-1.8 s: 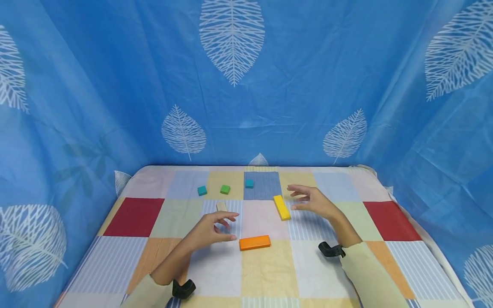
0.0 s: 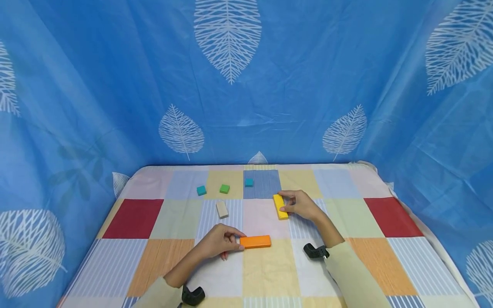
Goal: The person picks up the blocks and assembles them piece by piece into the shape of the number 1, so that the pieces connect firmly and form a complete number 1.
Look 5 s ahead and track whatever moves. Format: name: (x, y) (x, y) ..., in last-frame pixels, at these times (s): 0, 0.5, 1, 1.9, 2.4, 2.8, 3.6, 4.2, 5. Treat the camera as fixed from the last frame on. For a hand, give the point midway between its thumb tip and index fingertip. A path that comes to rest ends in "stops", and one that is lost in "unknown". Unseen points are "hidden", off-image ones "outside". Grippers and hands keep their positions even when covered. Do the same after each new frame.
yellow rectangular block: (280, 206) (279, 207) (278, 208) (272, 212) (266, 214) (263, 217) (259, 222) (258, 226) (257, 227)
right hand: (281, 202) (281, 202) (282, 203) (274, 206) (270, 208) (266, 211) (261, 216) (259, 221) (258, 221)

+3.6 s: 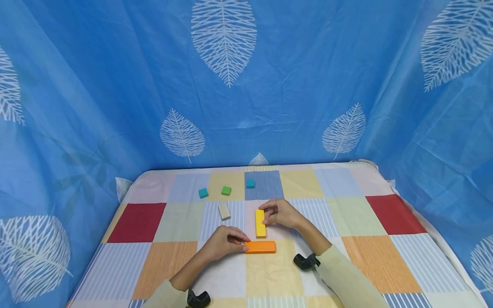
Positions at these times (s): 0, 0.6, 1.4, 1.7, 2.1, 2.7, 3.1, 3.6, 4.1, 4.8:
right hand: (262, 217) (260, 221) (259, 222) (259, 221) (259, 221) (259, 209) (244, 204) (228, 207) (223, 210) (223, 210)

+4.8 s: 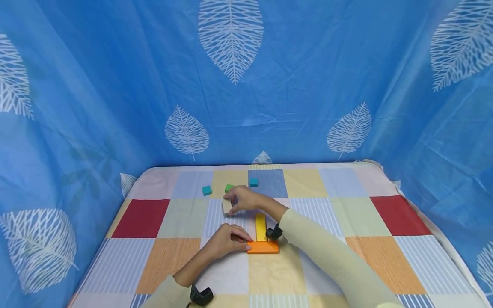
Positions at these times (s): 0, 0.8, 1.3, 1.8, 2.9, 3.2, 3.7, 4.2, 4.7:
plain wooden block: (227, 206) (239, 198) (253, 198) (261, 201) (261, 202) (260, 203) stops
right hand: (227, 208) (239, 199) (254, 199) (262, 200) (264, 198) (263, 200) stops

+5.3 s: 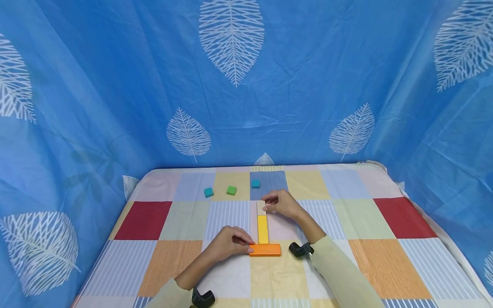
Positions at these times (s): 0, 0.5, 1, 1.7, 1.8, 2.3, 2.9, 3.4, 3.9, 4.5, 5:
small teal square block: (256, 184) (256, 184) (256, 184) (256, 184) (256, 184) (256, 184) (255, 184) (255, 184) (256, 186) (259, 190) (260, 194)
right hand: (264, 205) (264, 206) (264, 201) (263, 185) (262, 182) (259, 178) (255, 180) (254, 182) (256, 184) (261, 187) (261, 190)

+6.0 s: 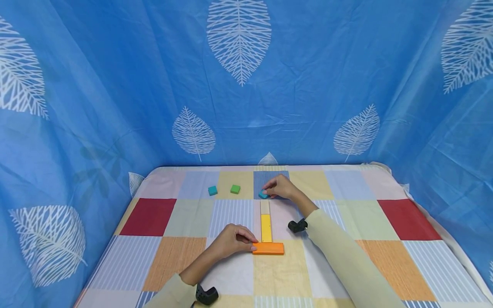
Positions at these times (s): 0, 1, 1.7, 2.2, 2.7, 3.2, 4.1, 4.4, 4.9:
left hand: (259, 247) (260, 247) (259, 247) (259, 247) (259, 247) (259, 247) (259, 247) (259, 245) (246, 223)

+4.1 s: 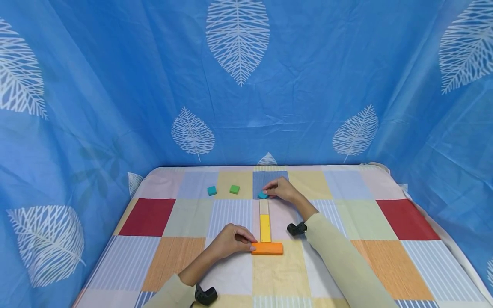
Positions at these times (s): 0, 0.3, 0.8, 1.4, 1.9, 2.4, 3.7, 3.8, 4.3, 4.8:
small green square block: (234, 189) (234, 189) (234, 189) (234, 189) (234, 189) (235, 188) (240, 193) (241, 194) (247, 197) (252, 198)
left hand: (258, 247) (257, 244) (245, 223) (231, 193) (235, 186) (237, 190) (242, 193) (244, 194) (250, 197) (254, 198)

